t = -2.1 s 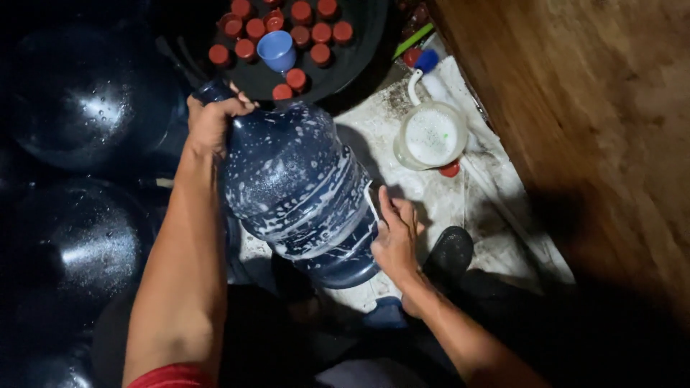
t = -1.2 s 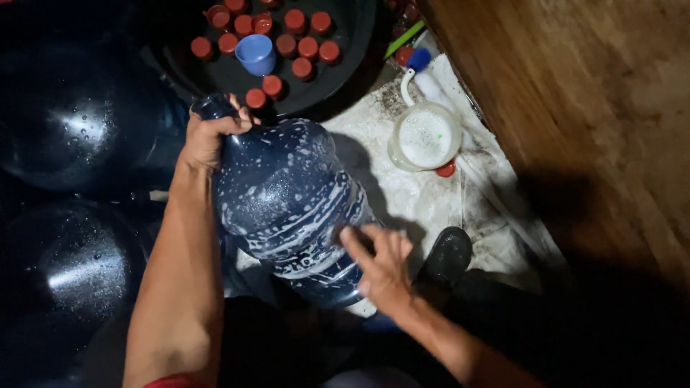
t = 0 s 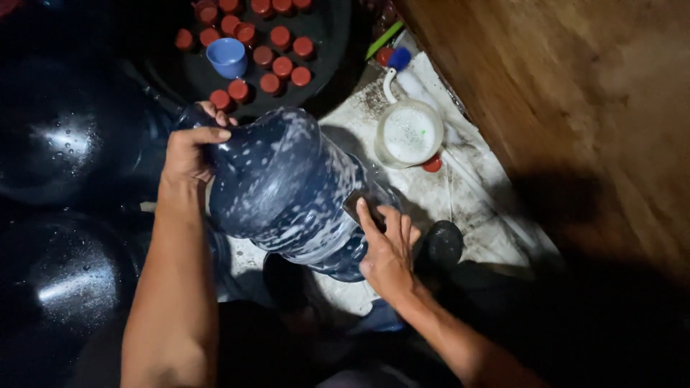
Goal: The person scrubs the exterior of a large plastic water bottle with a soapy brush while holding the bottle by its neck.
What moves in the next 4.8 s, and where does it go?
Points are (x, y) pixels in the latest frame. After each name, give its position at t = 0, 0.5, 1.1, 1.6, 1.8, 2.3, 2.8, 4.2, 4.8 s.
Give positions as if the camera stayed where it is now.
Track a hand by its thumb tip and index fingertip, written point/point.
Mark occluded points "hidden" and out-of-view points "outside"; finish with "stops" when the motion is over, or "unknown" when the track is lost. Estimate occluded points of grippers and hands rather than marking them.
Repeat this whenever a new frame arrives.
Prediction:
large soapy blue water bottle: (291, 194) (289, 199) (293, 218) (288, 216) (293, 216) (286, 216) (283, 214) (300, 197) (302, 195)
small dark scrub brush: (362, 210) (355, 239) (364, 215) (348, 247) (378, 208) (332, 258) (362, 213) (360, 239) (376, 223)
left hand: (226, 136)/(219, 115) (223, 145)/(212, 121) (243, 127)/(216, 116) (242, 143)/(231, 121) (241, 162)/(231, 127) (225, 141)/(195, 135) (219, 147)/(188, 136) (222, 123)/(186, 151) (213, 138)/(179, 159)
right hand: (370, 256)/(362, 203) (371, 258)/(346, 234) (365, 260)/(367, 207) (359, 275)/(337, 240) (381, 241)/(378, 202) (350, 281)/(323, 259) (369, 253)/(363, 207) (348, 278)/(357, 235) (362, 246)/(384, 211)

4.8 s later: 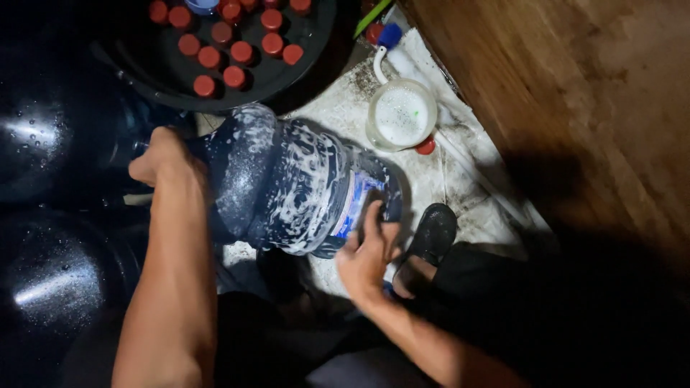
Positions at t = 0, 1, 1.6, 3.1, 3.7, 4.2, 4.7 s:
large soapy blue water bottle: (289, 185) (307, 185) (302, 190) (300, 216) (286, 215) (282, 185) (271, 200)
small dark scrub brush: (368, 212) (379, 217) (396, 200) (396, 216) (369, 239) (360, 223) (337, 222)
left hand: (190, 128)/(155, 152) (211, 161)/(195, 170) (204, 160)/(188, 173) (223, 164)/(164, 185) (150, 162)/(154, 144) (207, 108)/(172, 112) (203, 112)/(191, 126)
right hand: (354, 237)/(375, 200) (368, 247)/(385, 207) (387, 228)/(402, 186) (393, 240)/(397, 209) (379, 265)/(376, 222) (380, 265)/(349, 221) (361, 215)/(328, 225)

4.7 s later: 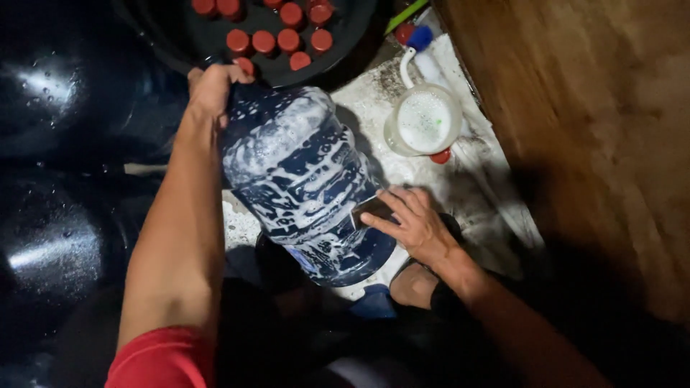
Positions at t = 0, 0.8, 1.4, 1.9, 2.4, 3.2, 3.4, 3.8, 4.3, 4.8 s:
large soapy blue water bottle: (302, 181) (299, 182) (312, 175) (308, 168) (306, 184) (306, 167) (304, 172) (306, 183) (315, 191) (311, 178)
small dark scrub brush: (371, 212) (370, 213) (376, 253) (376, 251) (393, 194) (379, 195) (373, 130) (385, 205) (403, 170) (384, 181)
left hand: (248, 79)/(233, 91) (246, 80)/(221, 82) (260, 72)/(252, 64) (250, 82)/(238, 99) (251, 82)/(241, 74) (195, 112)/(167, 126) (194, 129)/(178, 129) (192, 149)/(168, 153) (227, 148)/(199, 142) (233, 170)/(190, 140)
right hand: (395, 209)/(363, 214) (393, 240)/(362, 217) (391, 256)/(371, 243) (383, 263)/(367, 249) (397, 222)/(388, 196) (364, 215)/(386, 182) (372, 145)/(367, 118) (376, 225)/(393, 188) (393, 191)/(394, 158) (383, 199)/(390, 170)

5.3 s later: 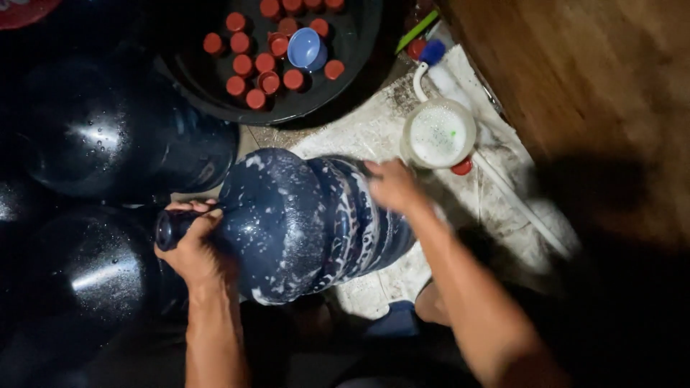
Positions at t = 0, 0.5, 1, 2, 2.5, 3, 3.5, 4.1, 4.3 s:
large soapy blue water bottle: (302, 224) (299, 221) (289, 217) (291, 205) (291, 205) (284, 206) (286, 208) (306, 212) (300, 207)
small dark scrub brush: (373, 175) (386, 240) (377, 213) (390, 218) (390, 226) (396, 194) (382, 191) (378, 201) (372, 230)
left hand: (219, 212)/(187, 212) (215, 216)/(183, 216) (205, 206)/(175, 199) (198, 210)/(170, 216) (197, 204)/(175, 213) (194, 199)/(173, 213) (210, 202)/(185, 211) (272, 231)/(243, 213) (240, 194)/(206, 195)
right hand: (371, 184)/(364, 164) (384, 250)/(388, 221) (380, 224)/(384, 197) (387, 230)/(398, 200) (384, 236)/(399, 209) (393, 209)/(407, 180) (385, 206)/(395, 178) (379, 221)/(383, 187) (370, 246)/(382, 213)

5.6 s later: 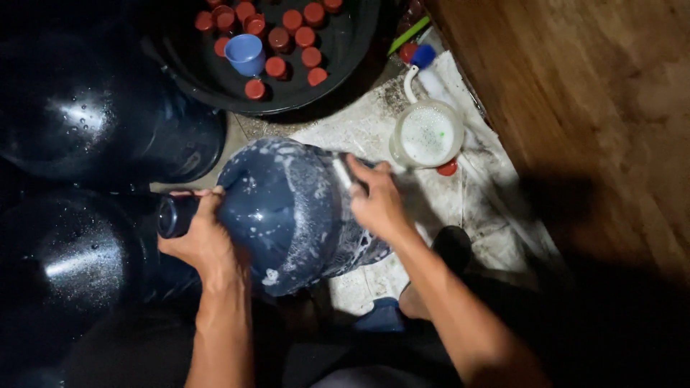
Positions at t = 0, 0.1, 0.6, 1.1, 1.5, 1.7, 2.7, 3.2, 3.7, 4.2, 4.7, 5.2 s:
large soapy blue water bottle: (298, 213) (297, 217) (301, 217) (315, 217) (319, 215) (318, 209) (370, 194) (362, 191) (326, 196) (326, 197) (312, 188) (282, 193)
small dark scrub brush: (349, 175) (344, 176) (356, 174) (443, 182) (406, 210) (416, 217) (478, 164) (332, 210) (327, 149) (421, 138) (466, 145) (334, 250)
left hand: (219, 178)/(181, 186) (223, 183)/(184, 188) (241, 189)/(209, 192) (243, 201)/(206, 187) (247, 205)/(221, 191) (235, 199)/(208, 187) (233, 189)/(235, 192) (222, 170)/(229, 176) (243, 171)/(232, 121) (257, 169)/(244, 114) (246, 168)/(226, 115) (270, 186)/(241, 130)
right hand: (349, 195)/(342, 163) (347, 193)/(341, 161) (359, 192)/(353, 159) (437, 198)/(441, 173) (407, 219)/(411, 195) (407, 233)/(418, 200) (494, 202)/(492, 138) (381, 242)/(311, 197) (375, 185)/(325, 111) (416, 134)/(419, 136) (463, 177)/(458, 131) (329, 221)/(363, 238)

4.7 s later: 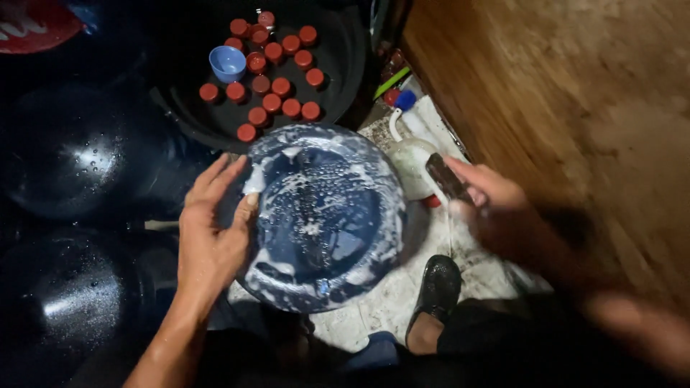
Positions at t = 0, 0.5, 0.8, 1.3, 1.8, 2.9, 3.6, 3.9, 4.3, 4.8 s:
large soapy blue water bottle: (318, 218) (293, 222) (294, 229) (293, 225) (289, 222) (273, 228) (291, 249) (293, 254) (303, 257) (290, 238)
small dark scrub brush: (447, 180) (339, 272) (319, 275) (383, 208) (361, 268) (323, 238) (297, 305) (324, 228) (293, 283) (357, 271)
left hand: (262, 201)/(247, 157) (284, 216)/(259, 170) (287, 218)/(269, 175) (280, 214)/(260, 173) (272, 213)/(256, 170) (266, 219)/(247, 174) (275, 222)/(273, 181) (280, 223)/(286, 185) (282, 226)/(297, 190) (278, 211)/(255, 149)
right hand: (447, 207)/(440, 168) (335, 246)/(363, 261) (357, 270)/(325, 244) (384, 251)/(372, 214) (375, 288)/(363, 263) (343, 256)/(337, 267) (282, 280)/(323, 291) (329, 245)/(329, 234) (279, 266)/(325, 296) (363, 299)/(361, 265)

